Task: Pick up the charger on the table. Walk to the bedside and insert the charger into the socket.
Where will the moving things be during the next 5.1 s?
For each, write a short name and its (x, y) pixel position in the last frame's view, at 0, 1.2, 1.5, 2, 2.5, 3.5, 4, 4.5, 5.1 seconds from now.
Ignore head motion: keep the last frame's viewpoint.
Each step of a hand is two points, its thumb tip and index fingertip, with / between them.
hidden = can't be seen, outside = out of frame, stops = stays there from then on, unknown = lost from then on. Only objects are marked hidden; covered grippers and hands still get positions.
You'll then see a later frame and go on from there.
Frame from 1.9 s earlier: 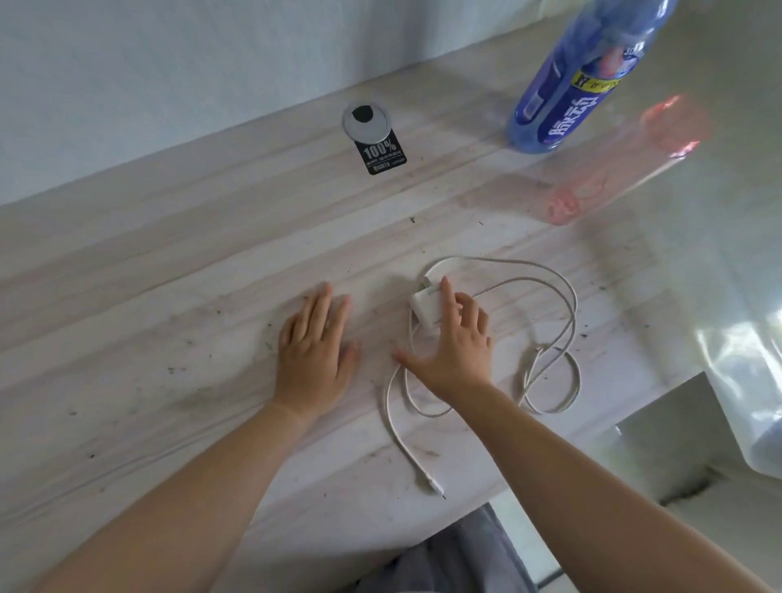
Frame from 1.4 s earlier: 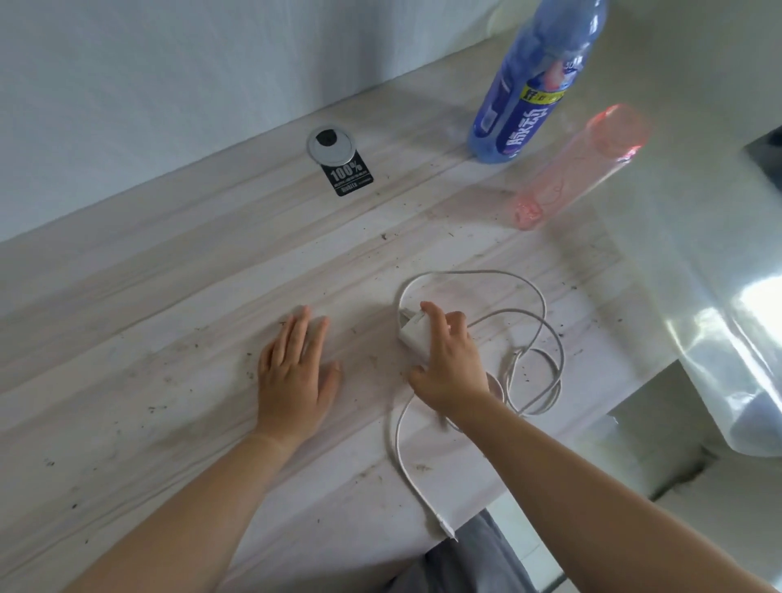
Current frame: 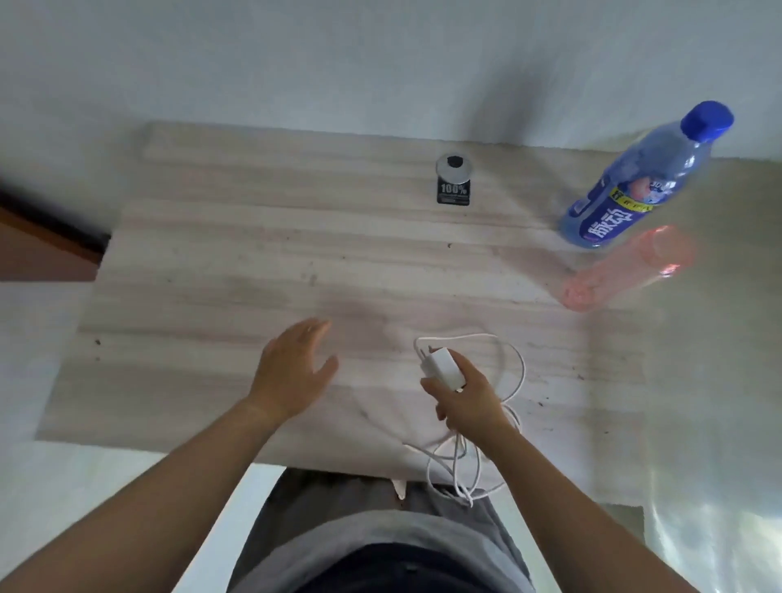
white charger with cable: (444, 368) outside outside outside outside hidden hidden hidden hidden
left hand: (336, 352)/(326, 319) outside outside outside outside unknown
right hand: (421, 381)/(434, 352) outside outside outside outside unknown

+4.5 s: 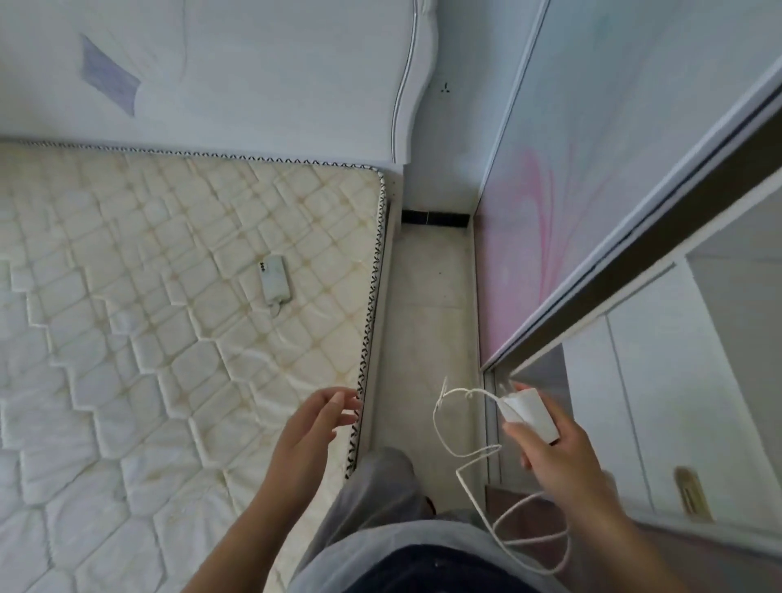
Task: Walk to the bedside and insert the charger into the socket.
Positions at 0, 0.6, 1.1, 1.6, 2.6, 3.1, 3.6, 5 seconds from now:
white charger with cable: (530, 416) (490, 150) (480, 60) (470, 58) (452, 95) (448, 91) (446, 88) (446, 83)
left hand: (335, 395)/(361, 398) (362, 133)/(377, 138) (391, 73)/(399, 79) (446, 68)/(451, 64) (413, 111)/(417, 112) stops
right hand: (505, 421)/(505, 393) (474, 163)/(473, 136) (466, 70)/(470, 51) (457, 64)/(462, 50) (449, 95)/(447, 101) (448, 99)/(446, 103) (446, 96)/(441, 102) (441, 95)/(443, 96)

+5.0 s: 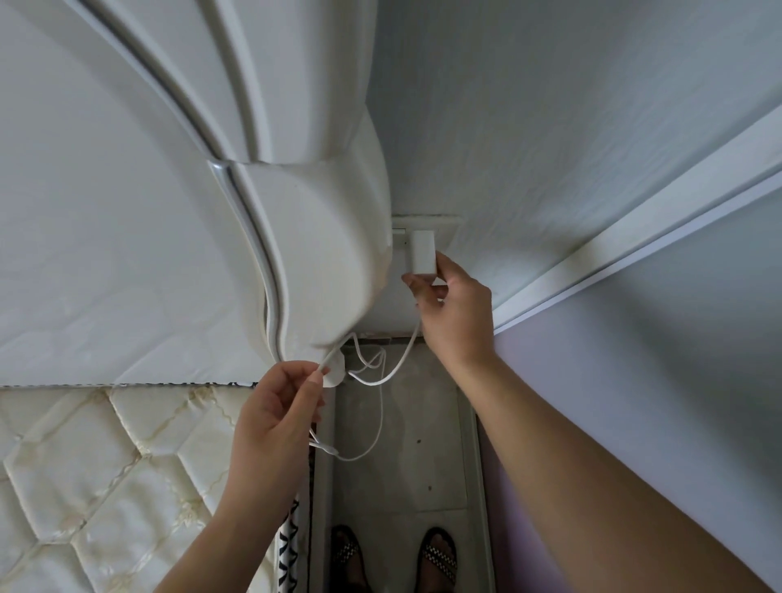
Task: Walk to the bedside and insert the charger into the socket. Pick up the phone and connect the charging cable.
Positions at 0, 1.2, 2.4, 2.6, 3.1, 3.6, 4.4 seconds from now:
white charger with cable: (423, 253) outside outside outside outside outside outside
left hand: (315, 373)/(328, 377) outside outside outside outside outside outside
right hand: (409, 272)/(413, 267) (315, 569)/(320, 561) outside outside outside/(119, 585) outside outside

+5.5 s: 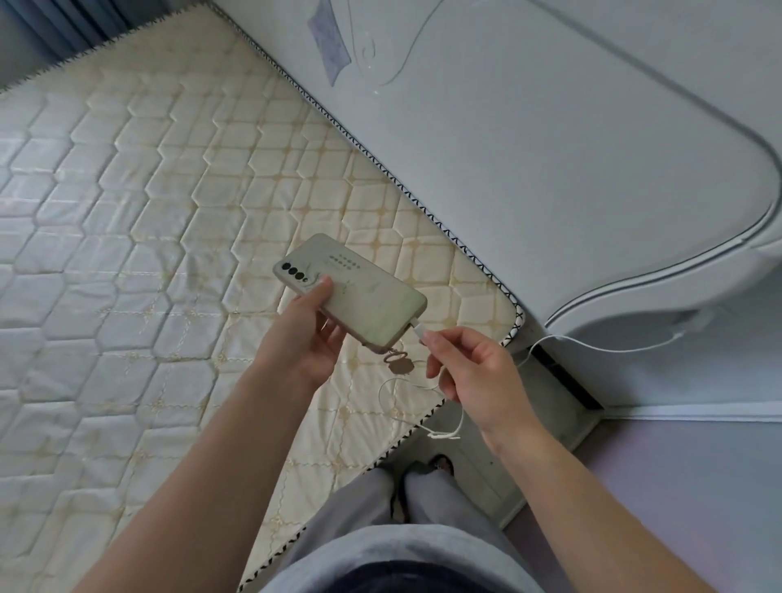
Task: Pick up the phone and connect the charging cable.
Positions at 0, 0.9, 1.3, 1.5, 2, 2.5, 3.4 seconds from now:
white charger with cable: (442, 430) (440, 469) (420, 468) (419, 476) (411, 468) (387, 444) (391, 386)
pale green smartphone: (351, 293) (330, 319) (307, 320) (302, 324) (286, 332) (257, 298) (360, 310)
left hand: (333, 278)/(337, 278) (319, 292)/(321, 289) (311, 298)/(311, 291) (313, 304)/(310, 297) (308, 316)/(309, 310) (301, 302)/(304, 301) (344, 339)/(340, 335)
right hand: (421, 330)/(424, 349) (404, 351)/(407, 377) (392, 347)/(394, 372) (390, 356)/(393, 380) (387, 354)/(389, 373) (315, 367)/(344, 298) (388, 335)/(370, 342)

